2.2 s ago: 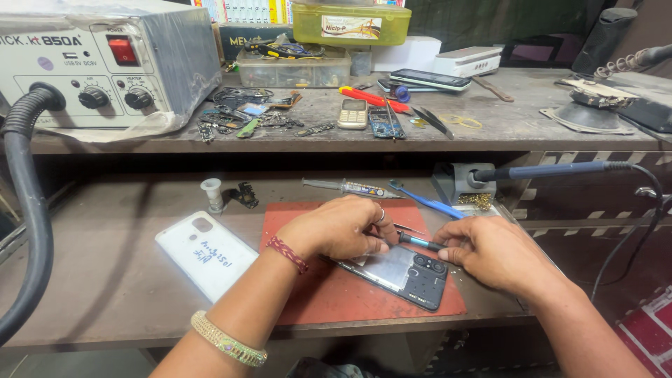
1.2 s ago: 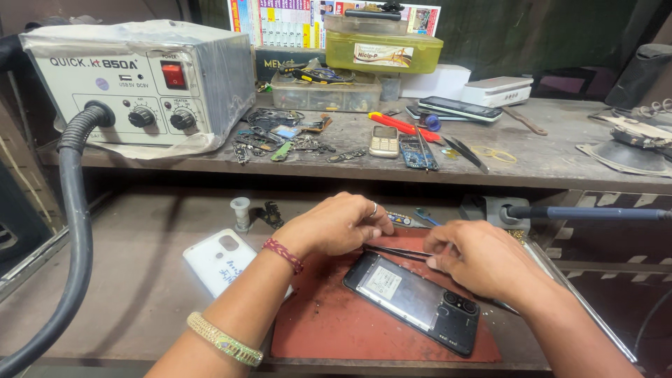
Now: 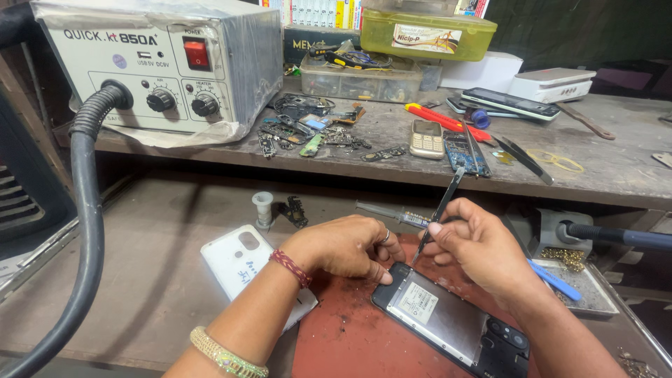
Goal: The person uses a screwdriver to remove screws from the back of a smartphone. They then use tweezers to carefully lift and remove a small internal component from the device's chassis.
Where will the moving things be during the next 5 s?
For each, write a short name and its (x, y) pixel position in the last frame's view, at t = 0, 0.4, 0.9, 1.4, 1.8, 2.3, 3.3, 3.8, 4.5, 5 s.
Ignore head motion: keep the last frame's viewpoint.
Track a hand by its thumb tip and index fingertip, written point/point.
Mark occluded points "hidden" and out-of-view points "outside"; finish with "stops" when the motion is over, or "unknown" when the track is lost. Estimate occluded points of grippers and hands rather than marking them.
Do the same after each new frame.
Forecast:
silver metal plate with white label: (438, 316) (438, 316) (438, 316) (438, 316) (438, 316) (438, 316) (438, 316) (434, 322) (432, 328) (426, 328)
straight metal tweezers: (439, 213) (428, 226) (417, 240) (425, 245) (426, 247) (428, 250) (407, 255) (415, 251) (429, 246) (460, 254)
left hand: (384, 286)/(395, 261) (378, 292)/(387, 270) (374, 292)/(387, 268) (374, 289)/(389, 267) (373, 291)/(388, 267) (373, 294)/(391, 268) (371, 292)/(395, 268) (377, 288)/(395, 272) (378, 293)/(396, 271) (395, 303)/(406, 286)
right hand: (432, 224)/(430, 223) (424, 232)/(424, 233) (421, 239)/(432, 247) (429, 239)/(438, 245) (430, 240)/(438, 244) (434, 241)/(439, 243) (418, 242)/(423, 240) (426, 239)/(430, 242) (439, 235)/(436, 236) (457, 237)/(454, 240)

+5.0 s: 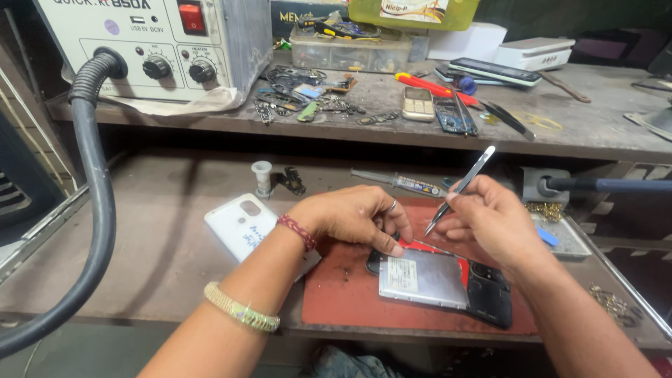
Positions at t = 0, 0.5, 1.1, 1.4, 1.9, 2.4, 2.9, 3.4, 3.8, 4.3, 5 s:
silver metal plate with white label: (423, 278) (424, 270) (440, 276) (445, 237) (439, 185) (431, 214) (428, 227) (411, 217) stops
straight metal tweezers: (459, 190) (476, 189) (488, 204) (501, 188) (489, 174) (479, 183) (464, 186) (437, 192) (435, 197) (448, 203) (448, 211)
left hand: (395, 256)/(404, 242) (407, 276)/(409, 244) (409, 289)/(411, 261) (408, 232)/(424, 225) (406, 170)/(418, 162) (404, 217)/(415, 206) (397, 227)/(415, 220) (377, 248)/(387, 231) (376, 250)/(390, 230) stops
right hand: (450, 195)/(447, 199) (467, 197)/(467, 200) (479, 214)/(476, 213) (493, 194)/(489, 193) (480, 183)/(476, 184) (473, 190)/(470, 191) (455, 195)/(450, 195) (425, 201)/(432, 209) (422, 205)/(428, 210) (430, 211)/(435, 208) (437, 213)/(440, 213)

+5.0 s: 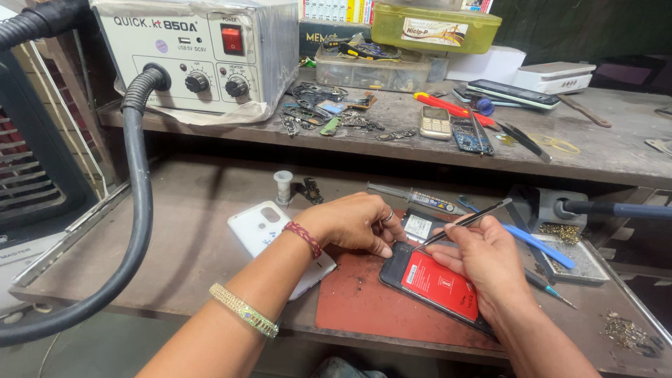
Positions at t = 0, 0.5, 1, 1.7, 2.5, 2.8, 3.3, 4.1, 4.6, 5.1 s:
black smartphone with red battery: (448, 291) (451, 291) (453, 290) (451, 287) (451, 282) (452, 277) (455, 276) (454, 275) (457, 288) (457, 289)
straight metal tweezers: (462, 224) (464, 209) (463, 213) (466, 216) (458, 215) (463, 208) (467, 202) (464, 203) (448, 200) (442, 198)
left hand: (385, 259)/(403, 238) (389, 260)/(407, 242) (387, 261)/(410, 242) (386, 262)/(407, 239) (384, 262)/(400, 239) (383, 261)/(399, 239) (389, 258)/(405, 234) (388, 257)/(400, 236) (391, 245)/(399, 249) (396, 246)/(404, 241)
right hand: (451, 225)/(453, 225) (450, 214)/(452, 212) (450, 218)/(452, 216) (456, 218)/(454, 221) (443, 217)/(446, 215) (449, 212)/(451, 212) (456, 207)/(457, 205) (453, 207)/(453, 205) (437, 210)/(437, 203) (427, 210)/(433, 194)

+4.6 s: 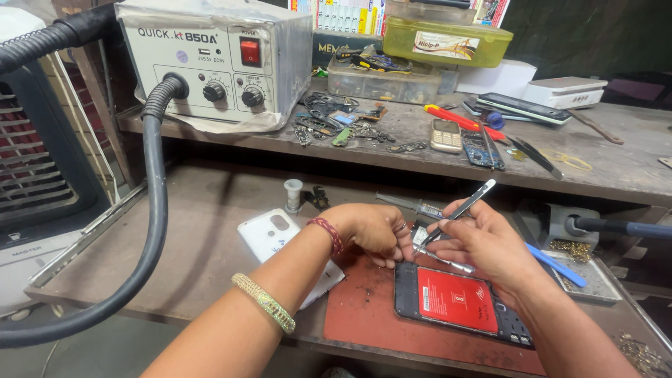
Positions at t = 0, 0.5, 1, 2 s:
silver metal plate with white label: (438, 246) (438, 246) (423, 236) (434, 247)
straight metal tweezers: (457, 213) (450, 211) (410, 235) hidden
left hand: (398, 256)/(406, 261) (403, 257)/(411, 252) (383, 250)/(388, 243) (399, 291)/(405, 268)
right hand: (445, 223)/(445, 216) (436, 223)/(441, 206) (414, 247)/(402, 230) (435, 313)/(429, 265)

